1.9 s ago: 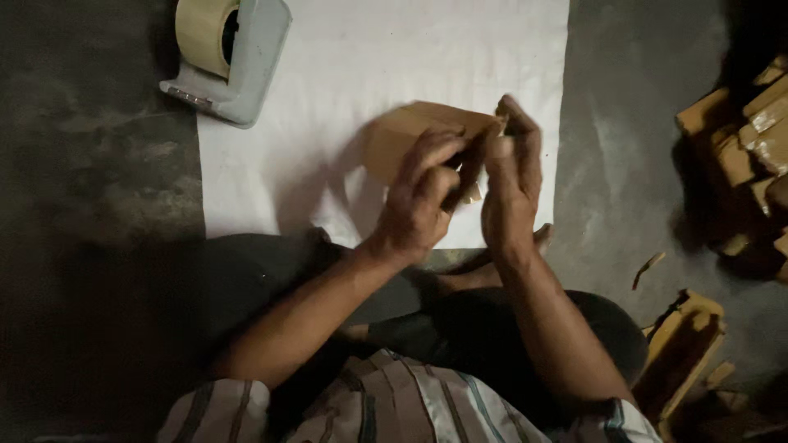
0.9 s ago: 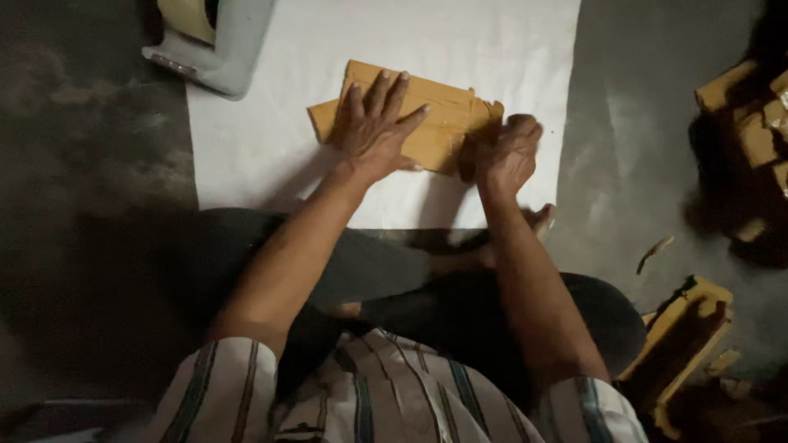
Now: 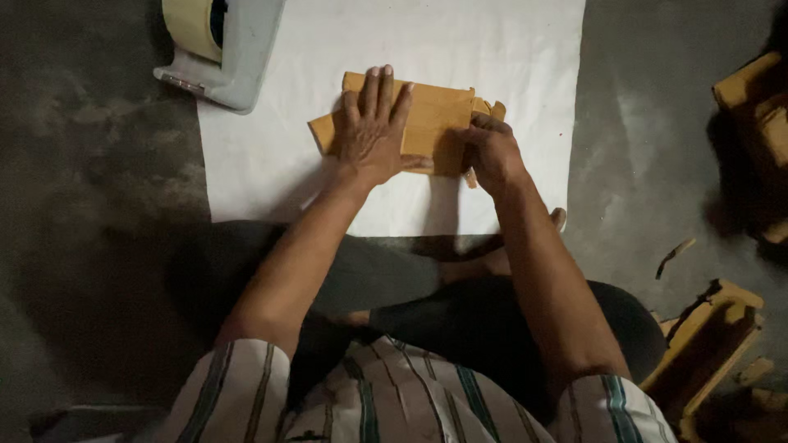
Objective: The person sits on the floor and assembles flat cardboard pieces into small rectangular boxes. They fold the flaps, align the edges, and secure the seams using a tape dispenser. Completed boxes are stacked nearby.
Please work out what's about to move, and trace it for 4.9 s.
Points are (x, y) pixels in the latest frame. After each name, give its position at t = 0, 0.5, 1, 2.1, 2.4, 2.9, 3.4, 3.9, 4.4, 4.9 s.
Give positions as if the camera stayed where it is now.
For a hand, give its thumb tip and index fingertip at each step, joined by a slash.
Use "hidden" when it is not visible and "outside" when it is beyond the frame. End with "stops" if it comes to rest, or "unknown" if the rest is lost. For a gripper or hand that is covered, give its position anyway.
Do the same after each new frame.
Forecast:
brown cardboard sleeve box with a torn flap: (416, 123) (409, 132) (407, 137) (408, 132) (407, 137) (409, 132) (405, 125) (394, 125) stops
left hand: (427, 166)/(406, 87) (427, 182)/(411, 87) (424, 187)/(421, 93) (427, 189)/(441, 92) (422, 186)/(451, 99) (425, 181)/(443, 86) (430, 173)/(435, 72) (426, 173)/(473, 98) (427, 170)/(459, 92) (430, 176)/(466, 77)
right hand: (462, 129)/(453, 119) (456, 136)/(449, 118) (448, 135)/(439, 126) (444, 131)/(439, 116) (460, 126)/(451, 112) (511, 126)/(507, 127) (479, 120)/(498, 120) (473, 125)/(489, 111) (477, 127)/(490, 118) (460, 126)/(485, 125)

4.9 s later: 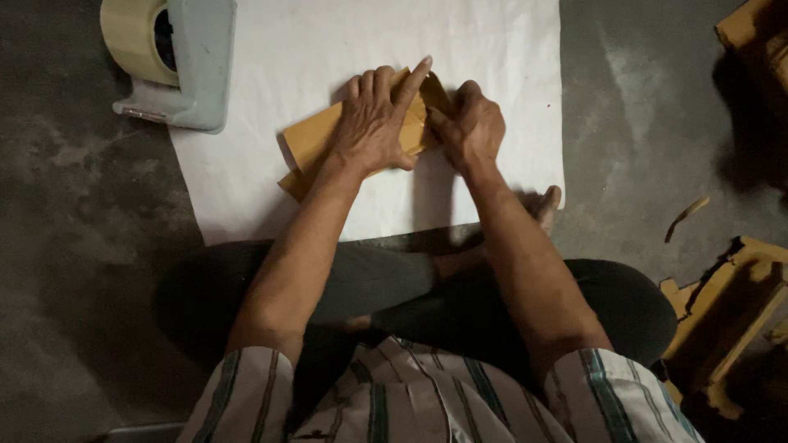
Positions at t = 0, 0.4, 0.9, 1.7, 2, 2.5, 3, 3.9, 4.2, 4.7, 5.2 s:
brown cardboard sleeve box with a torn flap: (363, 127) (363, 127) (358, 128) (356, 127) (354, 127) (353, 127) (354, 124) (355, 123) (352, 121) (349, 124) (345, 126)
left hand: (409, 168)/(424, 62) (411, 166)/(425, 85) (408, 165)/(418, 86) (409, 165)/(413, 77) (406, 164)/(412, 76) (407, 161)/(414, 81) (408, 151)/(398, 67) (407, 155)/(401, 73) (406, 154)/(402, 70) (400, 155)/(401, 72) (399, 158)/(401, 61)
right hand: (430, 113)/(456, 107) (437, 95)/(458, 109) (440, 102)/(457, 97) (445, 108)/(467, 73) (437, 111)/(447, 84) (431, 109)/(431, 83) (453, 99)/(436, 77) (436, 101)/(426, 83) (443, 90)/(423, 106) (435, 85)/(420, 103) (423, 99)/(414, 83)

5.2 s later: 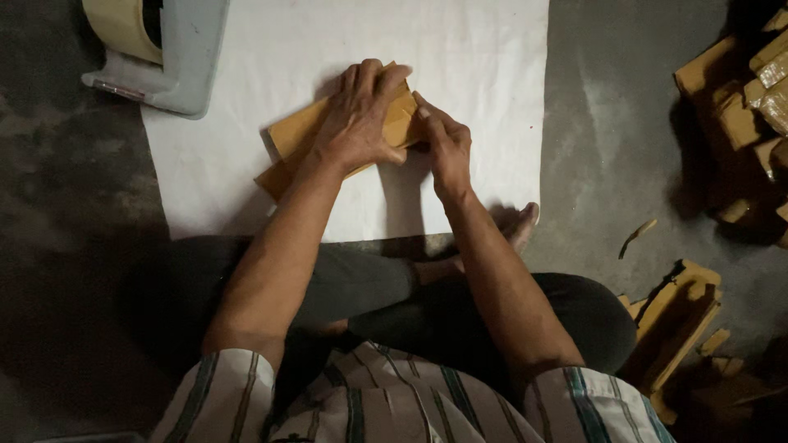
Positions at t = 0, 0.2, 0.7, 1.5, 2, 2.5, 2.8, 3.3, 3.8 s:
brown cardboard sleeve box with a torn flap: (345, 126) (344, 121) (377, 128) (369, 90) (340, 113) (336, 93) (376, 93) (418, 80) (425, 112)
left hand: (394, 163)/(406, 70) (399, 161)/(411, 57) (417, 117)/(404, 62) (416, 92)/(347, 20) (288, 58)/(277, 18) (217, 40)/(262, 21) (288, 57)/outside (293, 31)/outside (344, 47)/(343, 49)
right hand: (425, 108)/(415, 93) (408, 120)/(417, 91) (417, 105)/(419, 66) (385, 133)/(387, 91) (397, 126)/(401, 76) (422, 174)/(422, 156) (449, 149)/(449, 159) (490, 122)/(484, 139) (475, 159)/(467, 137)

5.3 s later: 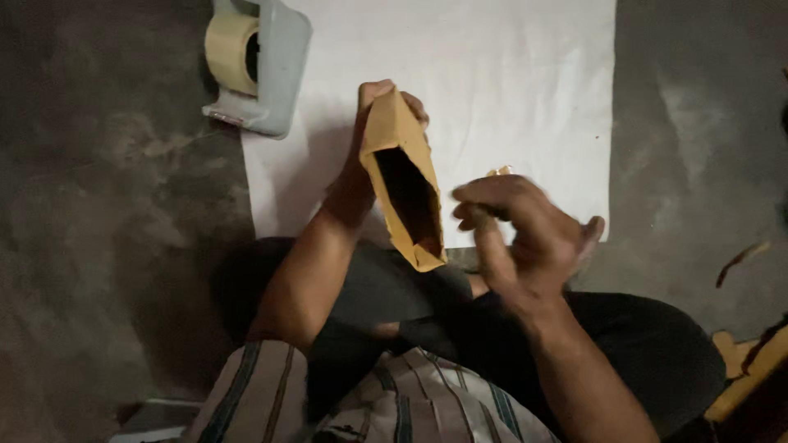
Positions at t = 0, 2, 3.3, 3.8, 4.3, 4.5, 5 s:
brown cardboard sleeve box with a torn flap: (401, 178) (395, 83) (740, 165) outside stops
left hand: (387, 85)/(414, 115) (284, 27)/(305, 70) (447, 109)/(443, 87) (486, 193)/(474, 165) (502, 256)/(481, 243) (494, 274)/(479, 262) (498, 269)/(492, 247)
right hand: (480, 204)/(468, 189) (522, 160)/(525, 158) (759, 198)/outside outside (654, 83)/(652, 60) outside outside

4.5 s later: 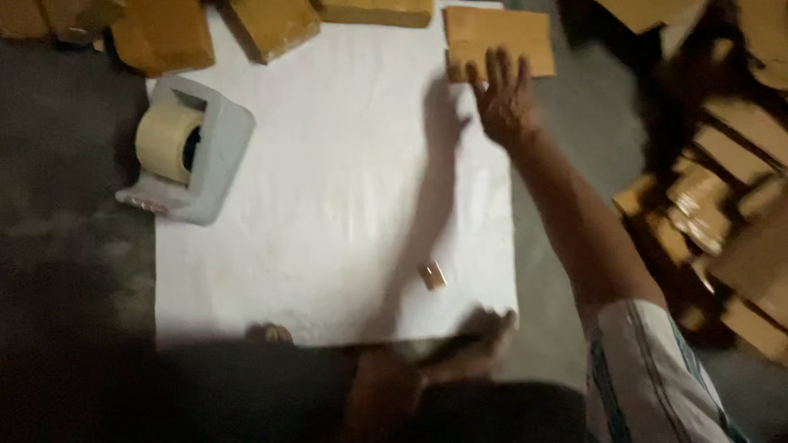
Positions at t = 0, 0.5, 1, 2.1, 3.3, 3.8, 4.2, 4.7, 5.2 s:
creased flattened cardboard sleeve: (497, 43) (476, 118) (394, 316) (399, 288) outside outside stops
ragged flattened carton with shiny tape: (696, 212) (696, 212) (696, 212) (696, 212) (696, 212) (696, 212) (673, 238) (454, 250) (395, 275)
left hand: (409, 385)/(395, 375) (415, 384)/(408, 361) (391, 289)/(396, 273) (360, 278)/(339, 236) (402, 278)/(393, 267) (392, 293)/(386, 272) (398, 288)/(390, 270) (393, 259)/(414, 255) (374, 249)/(376, 249)
right hand: (484, 98)/(473, 63) (476, 123)/(478, 96) (435, 274)/(429, 255) (429, 276)/(427, 257) (687, 423)/(669, 410) (645, 217)/(693, 213) (697, 206)/(720, 199) (537, 269)/(524, 272) (451, 264)/(451, 264)

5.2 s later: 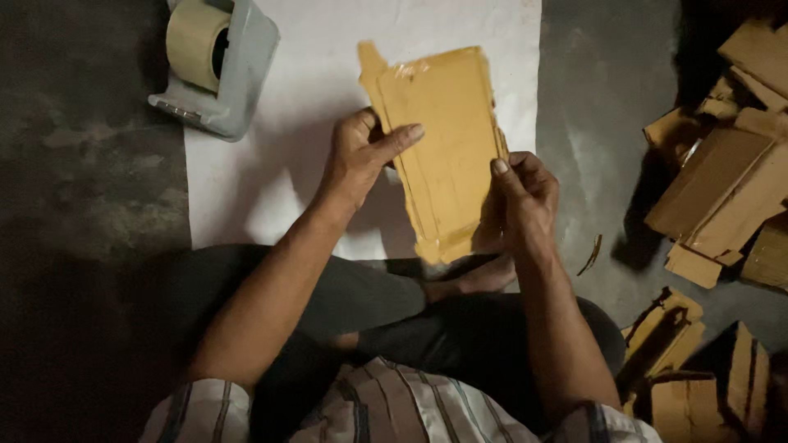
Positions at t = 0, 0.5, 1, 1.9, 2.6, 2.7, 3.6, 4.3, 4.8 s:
ragged flattened carton with shiny tape: (441, 150) (714, 340) (687, 412) (687, 412) (687, 412) (687, 412) (687, 412) (687, 412) hidden
yellow cardboard box blank with a tab: hidden hidden hidden (573, 141) (484, 220) (486, 234) (434, 120) (414, 126) (434, 153)
left hand: (417, 130)/(417, 134) (422, 149)/(421, 141) (430, 186)/(423, 159) (451, 194)/(433, 176) (446, 201)/(467, 117) (456, 207)/(487, 126) (374, 97)/(339, 78) (399, 157)/(368, 132) (353, 143)/(351, 110)
right hand: (495, 156)/(493, 159) (780, 294)/outside (649, 132)/(652, 117) (612, 212)/(615, 199) (649, 208)/(623, 202) (624, 189)/(578, 187) (430, 225)/(415, 199) (442, 165)/(460, 155) (404, 202)/(398, 190)

